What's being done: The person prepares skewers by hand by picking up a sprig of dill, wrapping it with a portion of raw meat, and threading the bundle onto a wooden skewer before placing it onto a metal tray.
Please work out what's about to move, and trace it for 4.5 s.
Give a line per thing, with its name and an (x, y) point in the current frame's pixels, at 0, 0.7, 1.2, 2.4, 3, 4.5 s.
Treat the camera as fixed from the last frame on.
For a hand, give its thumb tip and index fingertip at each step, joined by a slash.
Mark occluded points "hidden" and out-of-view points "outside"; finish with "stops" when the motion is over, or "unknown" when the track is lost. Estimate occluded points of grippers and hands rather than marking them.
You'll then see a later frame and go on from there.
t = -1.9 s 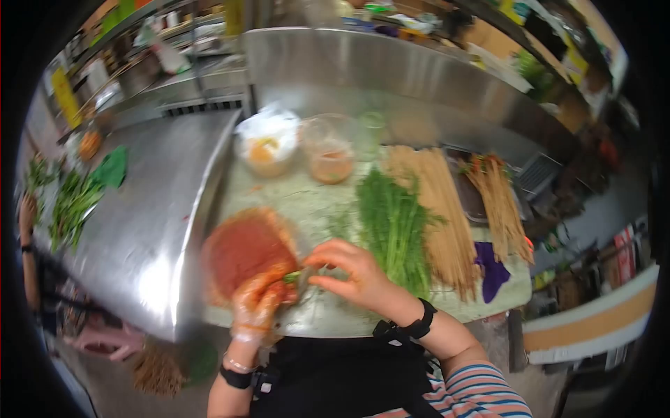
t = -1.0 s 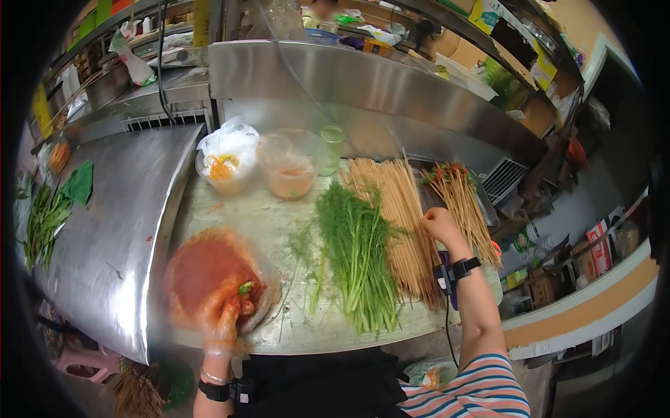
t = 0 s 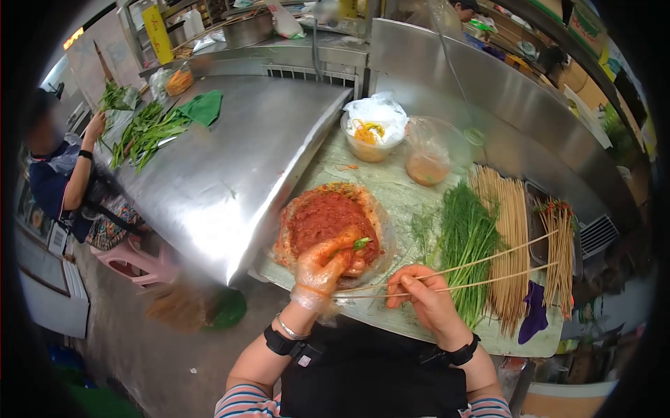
raw meat and dill bundle: (358, 249) (366, 259) (344, 239) (345, 235) (344, 236) (518, 189)
pair of wooden skewers: (450, 279) (472, 245) (457, 278) (438, 320) (431, 324) (541, 264)
left hand: (346, 254)/(352, 237) (351, 264)/(359, 249) (332, 246)/(339, 232) (335, 246)/(338, 228) (337, 245)/(339, 228) (321, 232)/(320, 213)
right hand: (412, 274)/(400, 279) (444, 235)/(427, 244) (440, 259)/(422, 263) (406, 291)/(395, 286) (390, 290)/(384, 285) (551, 281)/(548, 270)

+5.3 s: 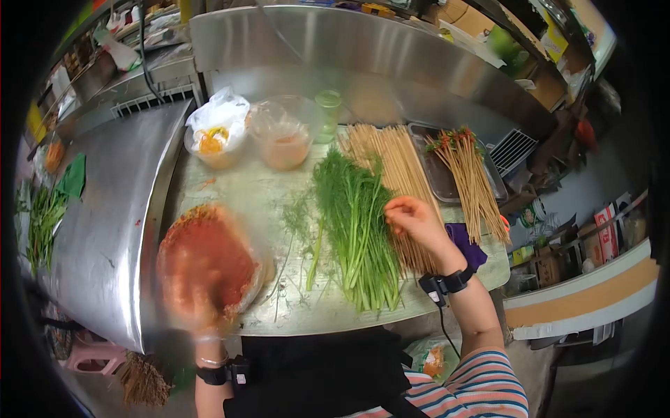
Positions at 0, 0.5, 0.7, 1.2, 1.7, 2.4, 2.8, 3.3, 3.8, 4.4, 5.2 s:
dill sprig: hidden hidden (309, 215) (338, 214) (316, 258) (256, 282) (243, 282) (244, 290) (291, 295) stops
left hand: (196, 275)/(187, 256) (204, 278)/(190, 255) (203, 280)/(192, 257) (202, 278)/(200, 261) (234, 286)/(229, 270) (236, 287)/(241, 274) (228, 288)/(230, 278) (233, 303)/(224, 277) (172, 288)/(168, 278) (196, 291)/(197, 278) (183, 285)/(183, 272)
right hand: (391, 214)/(388, 210) (326, 229)/(336, 225) (325, 218)/(328, 216) (362, 212)/(359, 209) (337, 241)/(336, 228) (271, 274)/(269, 257) (254, 286)/(243, 272) (256, 292)/(254, 284) (304, 297)/(302, 291) stops

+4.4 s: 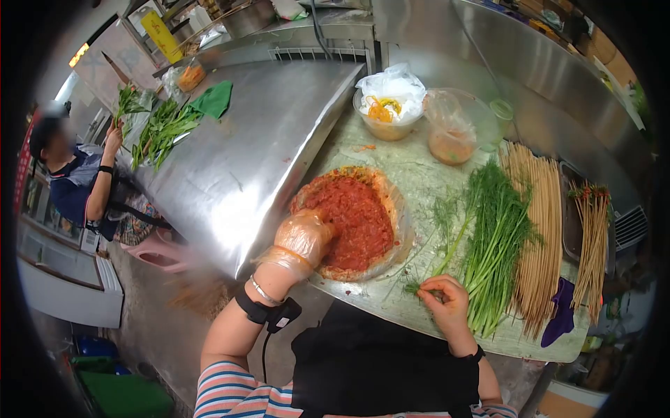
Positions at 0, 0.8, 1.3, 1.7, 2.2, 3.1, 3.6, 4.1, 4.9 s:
dill sprig: (412, 287) (414, 288) (413, 288) (415, 292) (355, 256) (379, 240) (380, 241) (380, 242) (371, 231)
portion of raw meat: hidden hidden (338, 233) (345, 237) (355, 260) (372, 249) (371, 251) (370, 252) (364, 243)
left hand: (324, 244)/(331, 233) (316, 234)/(322, 223) (340, 238)/(344, 231) (346, 238)/(350, 230) (361, 266)/(369, 248) (360, 246)/(364, 231) (362, 248)/(368, 233) (362, 248)/(369, 233) (354, 239)/(359, 223)
right hand: (421, 293)/(424, 289) (422, 293)/(424, 288) (423, 293)/(424, 288) (427, 300)/(429, 294) (374, 262)/(376, 254) (546, 242)/(552, 247) (557, 235)/(556, 240) (568, 209)/(566, 219) (597, 186)/(589, 186)

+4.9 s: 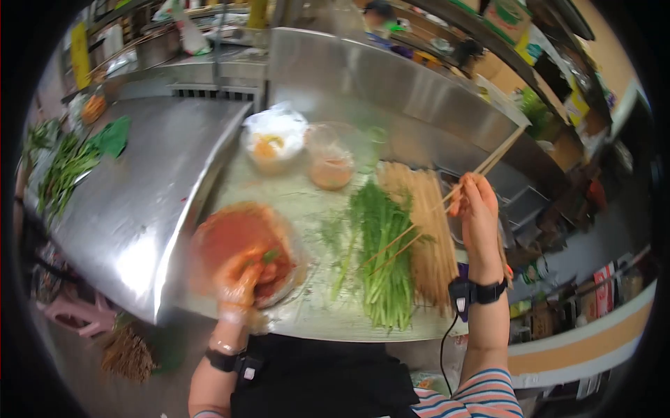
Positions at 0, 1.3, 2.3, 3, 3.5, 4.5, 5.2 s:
dill sprig: (270, 256) (279, 266) (255, 254) (251, 252) (249, 250) hidden hidden
portion of raw meat: (266, 269) (272, 276) (258, 263) (254, 262) (253, 261) (453, 167) hidden
pair of wooden skewers: (445, 204) (377, 252) (375, 302) (364, 340) (360, 352) (477, 223) hidden
left hand: (257, 266)/(258, 251) (262, 283)/(266, 261) (238, 266)/(248, 253) (238, 262)/(243, 251) (236, 263)/(238, 248) (230, 254)/(223, 236) (241, 259)/(237, 243)
right hand: (468, 179)/(461, 181) (350, 242)/(335, 250) (333, 284)/(321, 285) (306, 306)/(298, 303) (284, 303)/(281, 294) (486, 235)/(480, 225) (412, 239)/(409, 238)

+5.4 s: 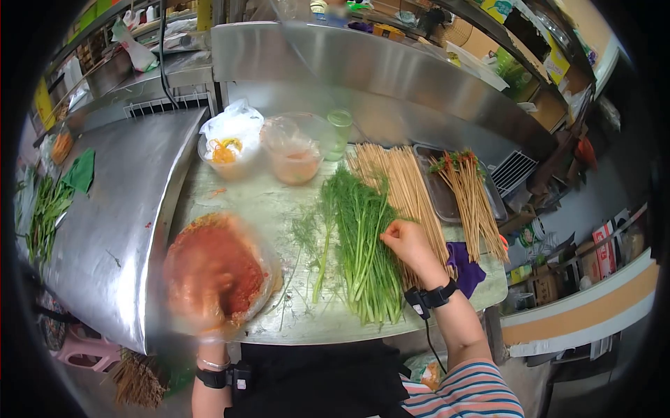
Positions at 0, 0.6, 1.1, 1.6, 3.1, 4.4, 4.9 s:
dill sprig: (385, 232) (413, 215) (380, 224) (371, 227) (260, 291) (297, 298) (297, 300)
left hand: (206, 277)/(200, 261) (211, 278)/(205, 260) (216, 281)/(216, 268) (213, 279)/(209, 262) (252, 297)/(253, 284) (221, 311)/(221, 299) (221, 296)/(220, 284)
right hand: (381, 238)/(388, 237) (419, 216)/(418, 215) (383, 225)/(372, 219) (378, 230)/(368, 229) (290, 297)/(281, 282) (314, 291)/(314, 285) (312, 294)/(311, 288)

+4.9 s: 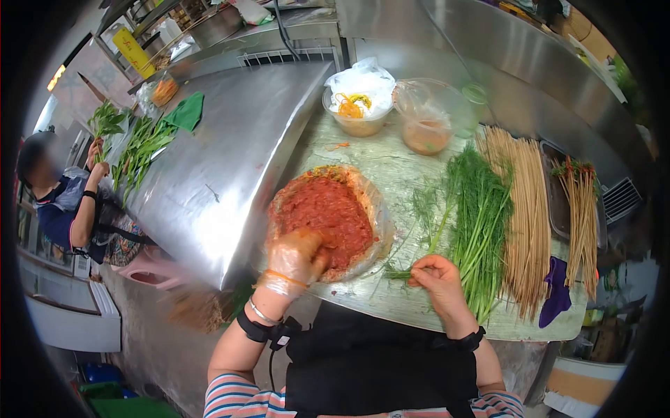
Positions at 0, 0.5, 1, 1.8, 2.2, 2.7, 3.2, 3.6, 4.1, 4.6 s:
dill sprig: (399, 274) (397, 275) (346, 282) (358, 235) (356, 232) (352, 231) (354, 231) (332, 216) (327, 231) (342, 256)
portion of raw meat: (319, 256) (311, 236) (344, 261) (351, 247) (352, 243) (348, 243) (347, 242) (330, 230) (328, 243) (341, 266)
pair of wooden skewers: hidden hidden hidden hidden (537, 228) (541, 200) (519, 170) (474, 202) (445, 278) (462, 245)
left hand: (323, 251)/(326, 239) (301, 229)/(306, 217) (334, 258)/(345, 249) (340, 246)/(343, 235) (336, 247)/(342, 234) (335, 246)/(340, 234) (332, 245)/(338, 234) (318, 233)/(319, 216) (309, 247)/(314, 228) (333, 271)/(339, 252)
right hand: (417, 271)/(417, 266) (416, 272)/(417, 267) (368, 286)/(371, 278) (528, 213)/(534, 210) (533, 223)/(538, 231) (539, 191)/(539, 199) (519, 147)/(521, 154) (501, 180)/(494, 184) (399, 277)/(391, 272) (443, 230)/(418, 239)

